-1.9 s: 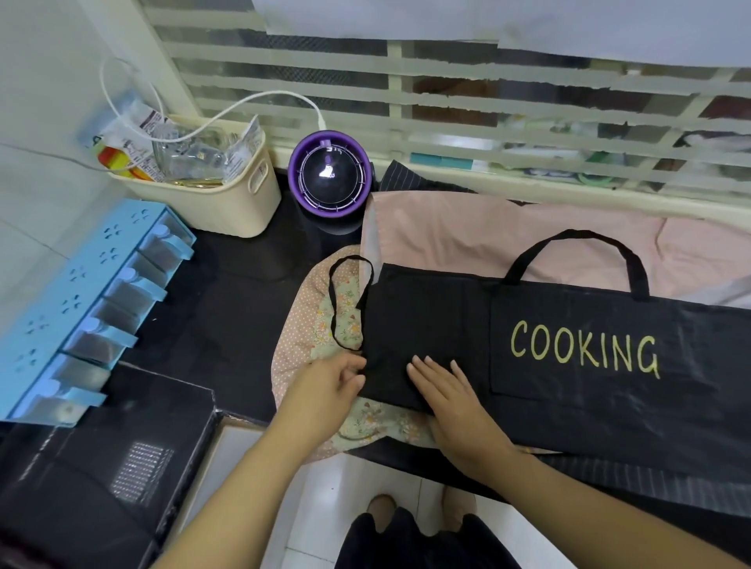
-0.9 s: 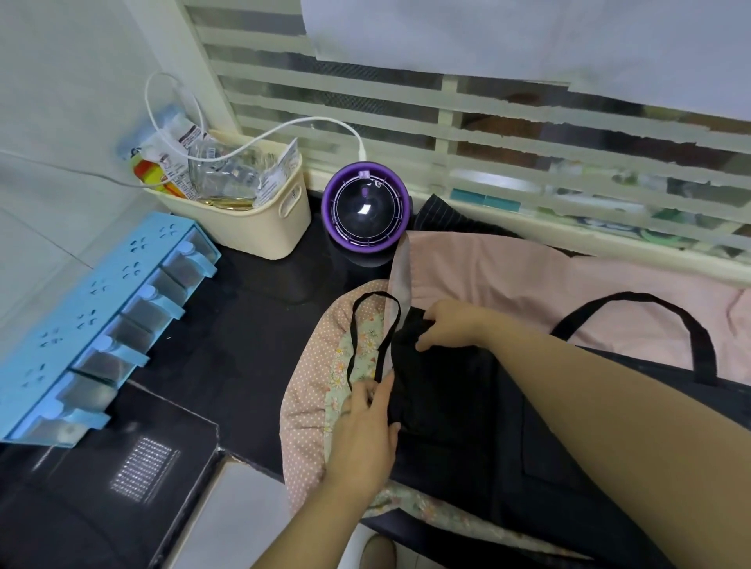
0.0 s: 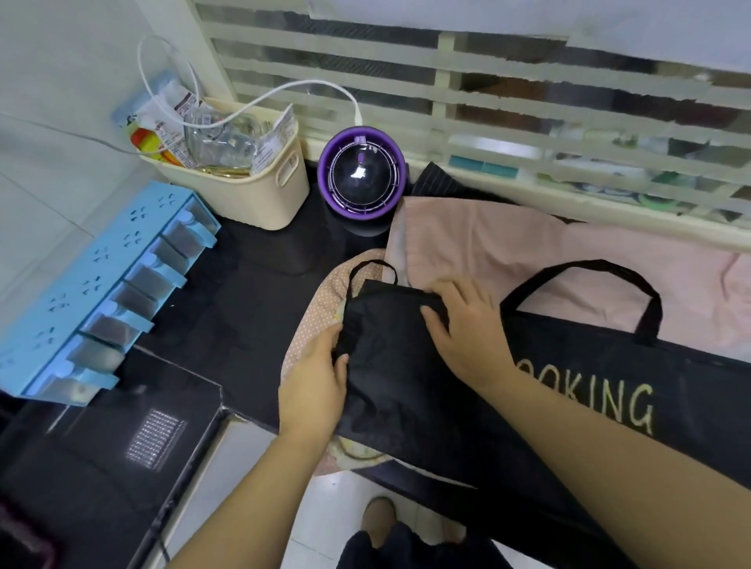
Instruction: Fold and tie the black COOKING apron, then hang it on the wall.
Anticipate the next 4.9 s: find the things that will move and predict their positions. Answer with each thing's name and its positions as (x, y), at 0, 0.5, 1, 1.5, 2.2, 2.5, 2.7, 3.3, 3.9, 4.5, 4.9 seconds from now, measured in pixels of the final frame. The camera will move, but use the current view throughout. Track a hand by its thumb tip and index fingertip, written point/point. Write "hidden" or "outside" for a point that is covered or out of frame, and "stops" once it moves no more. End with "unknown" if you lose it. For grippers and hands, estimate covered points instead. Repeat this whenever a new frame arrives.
black COOKING apron: (563, 405) (561, 415) (577, 423) (570, 420) (566, 445) (554, 426) (556, 422) (574, 429) (552, 421) (570, 425) (554, 417)
left hand: (341, 352)/(339, 321) (492, 412)/(482, 380) (494, 496)/(519, 448) (498, 493)/(513, 431) (444, 412)/(438, 413) (419, 349)/(420, 350) (418, 354)/(436, 325) (559, 434)/(545, 395) (654, 466)/(636, 417) (699, 472)/(658, 396) (712, 491)/(676, 420)
right hand: (426, 305)/(429, 291) (625, 393)/(651, 357) (572, 520)/(550, 441) (584, 500)/(569, 431) (662, 479)/(636, 462) (640, 418)/(644, 424) (638, 405)/(645, 420) (717, 485)/outside outside outside outside

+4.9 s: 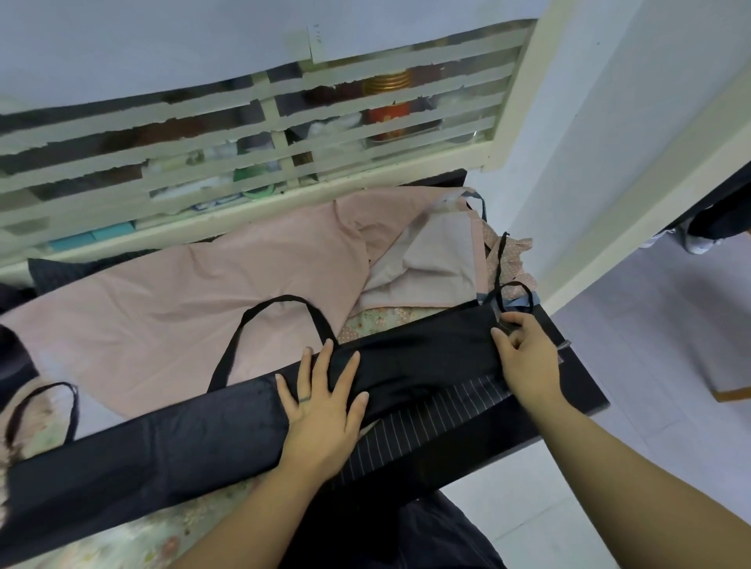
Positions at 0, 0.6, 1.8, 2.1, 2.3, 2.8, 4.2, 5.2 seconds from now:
black COOKING apron: (264, 419) (266, 420) (285, 412) (278, 406) (279, 400) (281, 415) (283, 415) (291, 396)
left hand: (363, 394)/(352, 347) (365, 389)/(352, 356) (169, 540)/(192, 446) (213, 460)/(217, 419) (190, 439)/(207, 409) (182, 422)/(159, 442) (311, 429)/(307, 394) (256, 400)/(266, 388)
right hand: (497, 328)/(504, 314) (443, 346)/(442, 312) (342, 420)/(306, 391) (337, 468)/(317, 422) (345, 413)/(329, 393) (333, 370)/(354, 373) (415, 328)/(440, 337) (313, 373)/(306, 373)

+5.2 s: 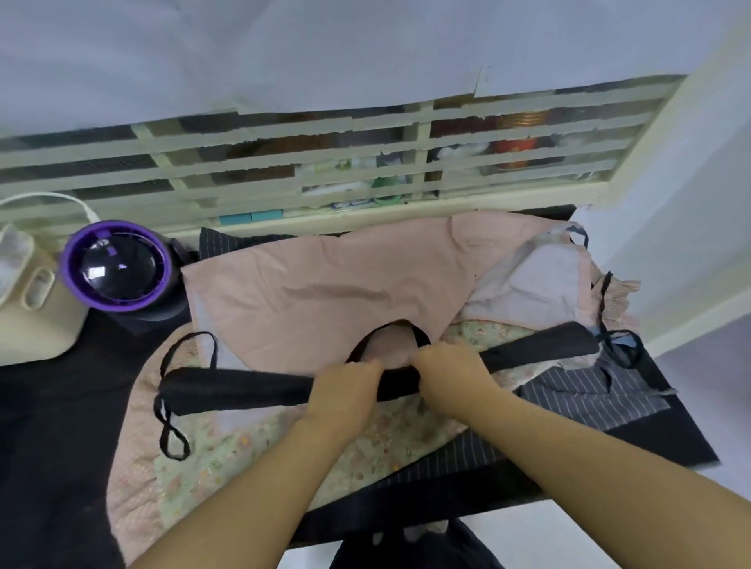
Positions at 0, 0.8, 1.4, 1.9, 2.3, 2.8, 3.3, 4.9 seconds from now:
black COOKING apron: (397, 381) (384, 193) (301, 108) (304, 126) (314, 155) (233, 43) (289, 81) (360, 57)
left hand: (366, 378)/(375, 369) outside unknown
right hand: (421, 364)/(411, 364) outside outside outside/(165, 22) (221, 15)/(221, 53) (263, 174)/(268, 134) (424, 83)/(405, 79) outside

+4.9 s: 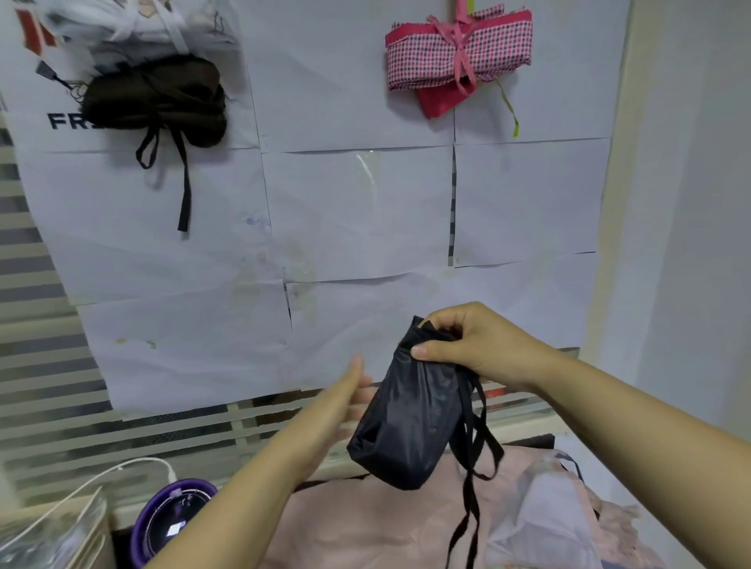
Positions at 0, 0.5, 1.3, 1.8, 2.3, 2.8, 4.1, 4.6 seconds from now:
black COOKING apron: (411, 411) (429, 376) (414, 391) (386, 411) (394, 426) (397, 450) (365, 466) (360, 460)
left hand: (377, 347)/(394, 372) (421, 405)/(410, 371) (412, 427)/(397, 378) (412, 412)/(383, 367) (384, 380)/(385, 358) (395, 422)/(397, 413) (369, 437)/(375, 422) (365, 426)/(364, 419)
right hand: (409, 351)/(415, 356) (428, 312)/(428, 316) (405, 330)/(411, 339) (414, 377)/(404, 358) (411, 360)/(414, 361) (439, 312)/(443, 334) (395, 452)/(386, 441) (377, 372)/(358, 361)

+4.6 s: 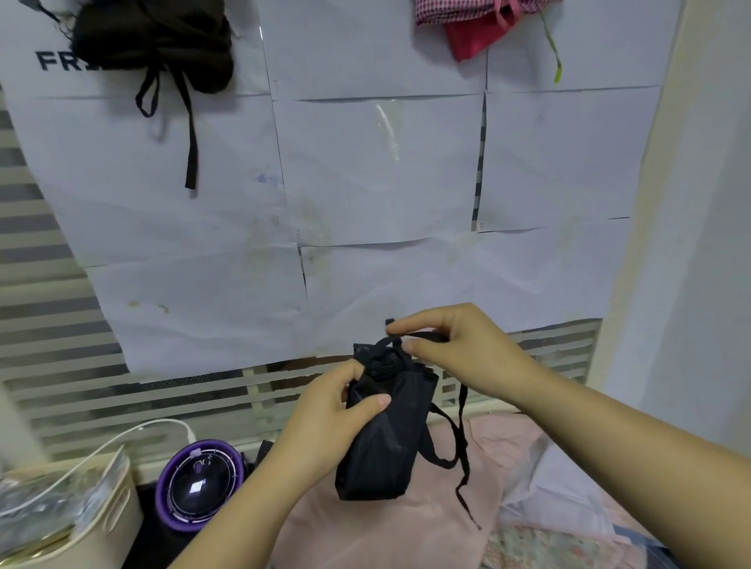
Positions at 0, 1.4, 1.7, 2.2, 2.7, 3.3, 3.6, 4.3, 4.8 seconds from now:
black COOKING apron: (385, 428) (370, 380) (360, 375) (371, 381) (410, 379) (402, 394) (399, 397) outside outside
left hand: (389, 394)/(388, 387) (358, 338)/(363, 326) (347, 335)/(349, 324) (357, 340)/(368, 331) (365, 338)/(390, 356) (397, 395)/(420, 390) (398, 400)/(415, 389) outside outside
right hand: (402, 340)/(382, 328) (424, 324)/(429, 353) (408, 377)/(416, 404) (405, 357)/(392, 368) (399, 351)/(390, 354) (389, 369)/(371, 384) (386, 370)/(375, 381) outside outside

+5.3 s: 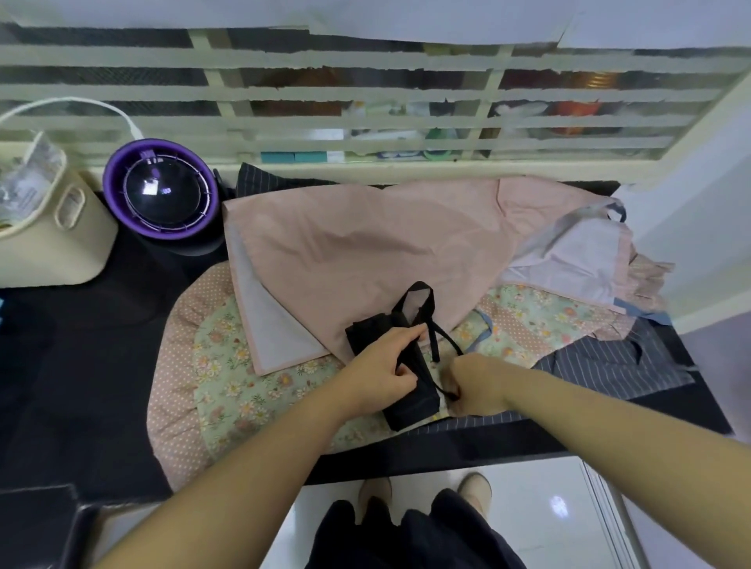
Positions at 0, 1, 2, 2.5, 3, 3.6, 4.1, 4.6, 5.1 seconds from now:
left hand: (412, 370)/(428, 322) (409, 332)/(427, 343) (390, 353)/(409, 354) (422, 336)/(429, 355) (426, 347)/(424, 352) (422, 339)/(425, 364) (417, 343)/(430, 354) (428, 382)/(423, 320) (413, 360)/(414, 339)
right hand: (451, 405)/(469, 402) (424, 389)/(436, 397) (444, 337)/(442, 338) (450, 352)/(443, 354) (463, 319)/(450, 341) (431, 368)/(428, 357) (414, 380)/(409, 371) (419, 349)/(425, 360) (416, 354)/(428, 349)

